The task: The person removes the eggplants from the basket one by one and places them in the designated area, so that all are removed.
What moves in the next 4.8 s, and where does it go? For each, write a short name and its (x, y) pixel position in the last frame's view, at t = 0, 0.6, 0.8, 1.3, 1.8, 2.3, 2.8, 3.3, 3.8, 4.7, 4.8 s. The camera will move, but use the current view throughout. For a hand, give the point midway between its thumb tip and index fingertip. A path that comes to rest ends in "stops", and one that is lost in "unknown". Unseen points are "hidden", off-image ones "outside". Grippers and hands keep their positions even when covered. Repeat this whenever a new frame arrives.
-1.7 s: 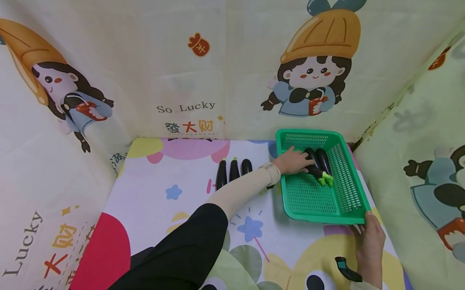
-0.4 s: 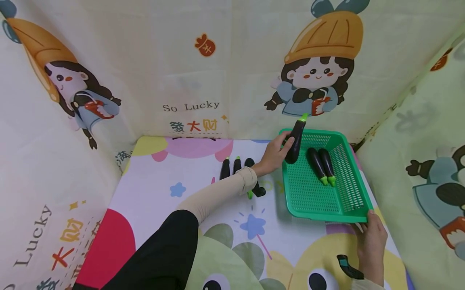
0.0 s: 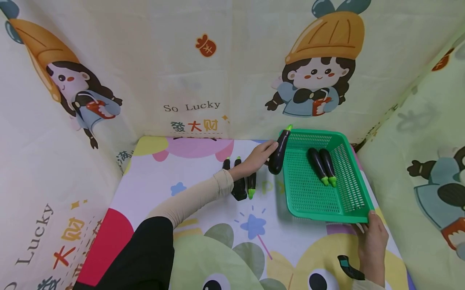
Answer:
dark purple eggplant: (279, 151) (254, 154) (241, 155) (221, 161) (214, 169) (216, 172) stops
left hand: (280, 144) (254, 151) (241, 152) (220, 157) (212, 165) (216, 169) (217, 170) (214, 168) (214, 167) (245, 162) (251, 161)

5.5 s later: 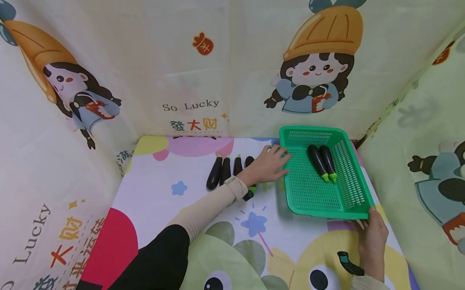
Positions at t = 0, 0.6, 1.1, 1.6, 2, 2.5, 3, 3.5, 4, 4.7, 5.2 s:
dark purple eggplant: (328, 162) (328, 162) (328, 162) (328, 162) (328, 162) (327, 157) (324, 157) (316, 163) (316, 172) (318, 181) (323, 186)
left hand: (293, 165) (318, 168) (332, 174) (338, 177) (338, 178) (337, 177) (331, 171) (326, 173) (323, 183) (321, 185) (325, 190)

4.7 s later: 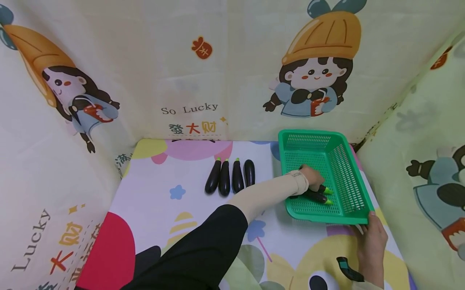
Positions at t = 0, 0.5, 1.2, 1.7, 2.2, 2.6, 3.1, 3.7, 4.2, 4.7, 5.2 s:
dark purple eggplant: (317, 185) (322, 190) (330, 171) (303, 166) (264, 153) (225, 153) (201, 167) (200, 175) stops
left hand: (320, 189) (325, 194) (333, 174) (309, 159) (266, 144) (225, 146) (202, 162) (202, 169) (203, 170) (202, 169) (207, 166)

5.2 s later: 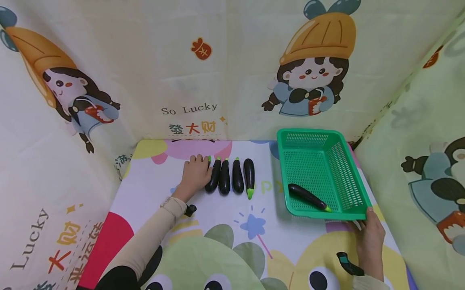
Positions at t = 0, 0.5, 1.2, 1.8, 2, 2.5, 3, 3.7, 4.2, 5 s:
dark purple eggplant: (308, 197) (308, 197) (308, 197) (308, 197) (315, 201) (314, 201) (312, 200) (318, 194) (329, 188) (303, 175)
left hand: (208, 166) (236, 169) (291, 181) (316, 194) (317, 195) (314, 195) (312, 198) (317, 193) (329, 187) (301, 176)

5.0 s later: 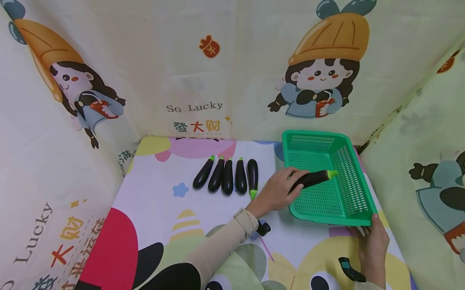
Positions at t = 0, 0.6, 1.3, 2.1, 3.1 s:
dark purple eggplant: (310, 180) (250, 158) (203, 156) (195, 166) (196, 169)
left hand: (307, 180) (247, 160) (199, 159) (194, 166) (187, 169)

